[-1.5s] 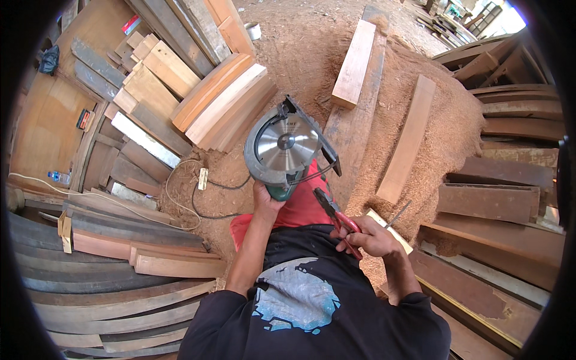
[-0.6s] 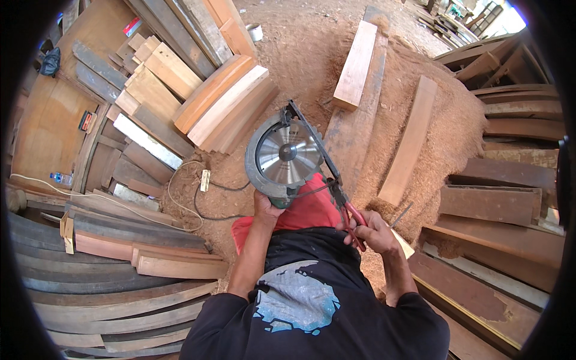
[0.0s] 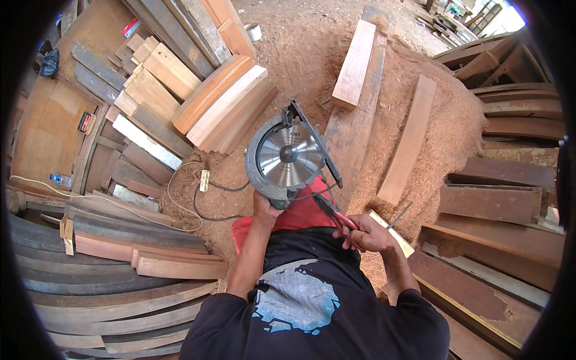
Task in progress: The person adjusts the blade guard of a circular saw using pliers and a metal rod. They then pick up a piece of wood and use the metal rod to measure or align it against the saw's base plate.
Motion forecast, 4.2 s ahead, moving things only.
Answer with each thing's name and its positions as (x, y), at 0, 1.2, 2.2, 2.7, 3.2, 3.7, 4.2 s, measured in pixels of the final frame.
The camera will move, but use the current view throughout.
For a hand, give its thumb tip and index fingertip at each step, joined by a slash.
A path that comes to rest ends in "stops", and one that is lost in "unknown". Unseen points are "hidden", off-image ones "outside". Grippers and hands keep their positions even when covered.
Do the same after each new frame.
circular saw: (288, 156) (287, 163) (283, 159) (281, 152) (285, 147) (299, 145) (321, 144)
red-handled pliers: (338, 219) (337, 213) (343, 215) (347, 193) (331, 179) (331, 179) hidden
left hand: (263, 176)/(275, 165) (261, 179)/(273, 168) (261, 178)/(273, 168) (262, 176)/(273, 164) (264, 173)/(275, 164) (277, 170)/(289, 169) (299, 168)/(299, 171)
right hand: (354, 234)/(348, 232) (350, 235)/(345, 233) (357, 236)/(352, 235) (348, 206)/(350, 199) (310, 203)/(302, 208) (309, 186)/(301, 195) (330, 187)/(328, 190)

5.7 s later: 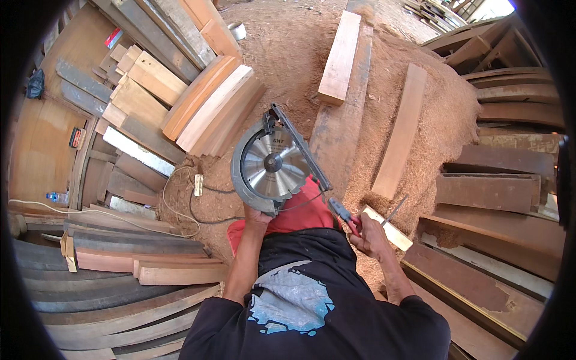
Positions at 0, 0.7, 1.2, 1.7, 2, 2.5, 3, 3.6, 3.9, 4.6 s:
circular saw: (273, 164) (276, 161) (277, 161) (279, 162) (279, 164) (284, 181) (287, 187) (279, 181) stops
red-handled pliers: (347, 218) (337, 208) (331, 212) (334, 209) (338, 203) (351, 206) (353, 180) (346, 167) (355, 173) (350, 209)
left hand: (253, 183)/(264, 172) (253, 181)/(266, 168) (253, 181)/(266, 168) (254, 180)/(267, 169) (254, 182)/(267, 170) (262, 197)/(268, 184) (261, 205)/(270, 194) (281, 160)/(246, 114) (289, 156)/(246, 116) (289, 154)/(256, 129)
right hand: (352, 237)/(359, 225) (340, 228)/(349, 210) (336, 231)/(345, 217) (339, 228)/(347, 218) (342, 225)/(351, 213) (352, 222)/(357, 216) (341, 187)/(338, 194) (335, 176)/(340, 179) (347, 179)/(348, 182) (352, 219)/(353, 217)

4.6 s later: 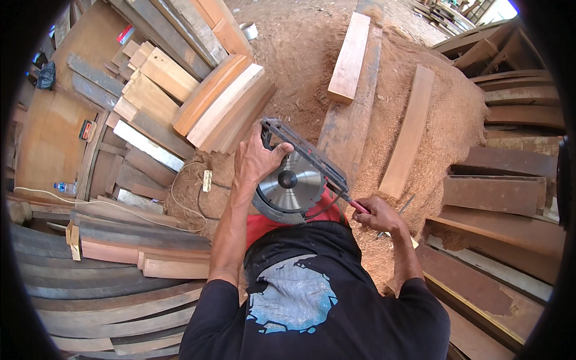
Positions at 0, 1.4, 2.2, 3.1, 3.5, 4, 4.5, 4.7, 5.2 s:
red-handled pliers: (356, 205) (340, 178) (344, 181) (367, 181) (371, 177) (368, 178) (342, 162) (339, 167) (341, 167)
left hand: (297, 147)/(266, 124) (295, 146)/(261, 121) (298, 148)/(263, 121) (293, 149)/(262, 123) (292, 149)/(262, 123) (291, 150)/(265, 124) (281, 148)/(253, 131) (281, 146)/(256, 131) (280, 147)/(254, 136)
right hand: (358, 216)/(360, 214) (341, 197)/(354, 177) (343, 197)/(350, 178) (367, 202)/(366, 194) (369, 199)/(363, 187) (365, 196)/(363, 185) (344, 179)/(353, 164) (346, 187)/(350, 182) (316, 219)/(315, 224)

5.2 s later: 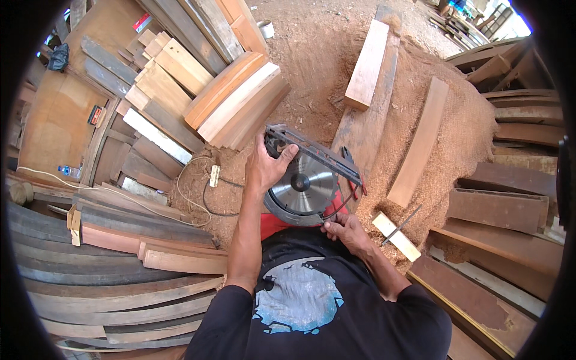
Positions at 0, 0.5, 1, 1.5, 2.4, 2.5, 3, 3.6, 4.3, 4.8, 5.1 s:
circular saw: (301, 181) (299, 179) (311, 188) (308, 185) (312, 160) (306, 156) (306, 151) (302, 151) stops
red-handled pliers: (353, 173) (353, 173) (353, 173) (353, 173) (365, 193) (366, 195) (355, 219) (353, 215) (343, 228) (350, 218) (350, 216)
left hand: (298, 148)/(271, 134) (294, 146)/(268, 133) (295, 171)/(268, 148) (289, 166)/(266, 145) (305, 131)/(283, 117) (296, 127)/(276, 113) (295, 123)/(273, 112) (289, 124)/(270, 113) stops
right hand: (325, 222)/(324, 227) (324, 221)/(323, 224) (342, 220)/(341, 223) (355, 200)/(352, 205) (363, 204)/(360, 195) (367, 211)/(362, 200) (368, 248)/(366, 242) (370, 244)/(367, 239) (356, 247)/(354, 242) (363, 246)/(355, 235) (363, 243)/(355, 234)

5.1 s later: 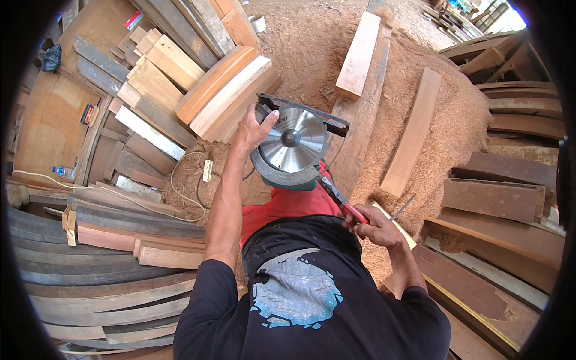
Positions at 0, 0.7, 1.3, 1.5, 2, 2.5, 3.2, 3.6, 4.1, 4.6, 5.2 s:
right hand: (357, 231)/(348, 223) (348, 236)/(342, 230) (357, 229)/(348, 221) (350, 232)/(343, 229) (343, 236)/(337, 235) (350, 234)/(340, 223) (356, 230)/(345, 220) (347, 224)/(345, 227) (339, 228)/(338, 233) stops

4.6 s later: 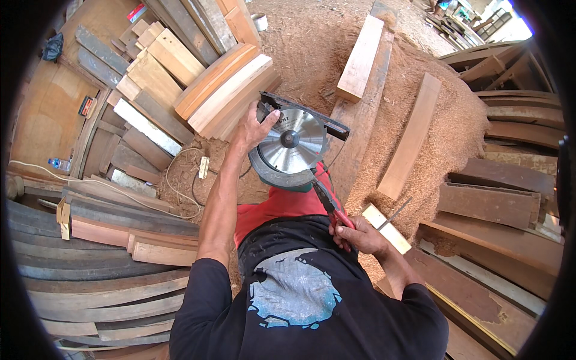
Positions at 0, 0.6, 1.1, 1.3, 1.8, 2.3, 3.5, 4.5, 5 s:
right hand: (337, 229)/(332, 234) (341, 229)/(333, 230) (349, 231)/(344, 218) (346, 229)/(343, 215) (351, 227)/(349, 214) (348, 228)/(352, 224) (340, 232)/(342, 232) stops

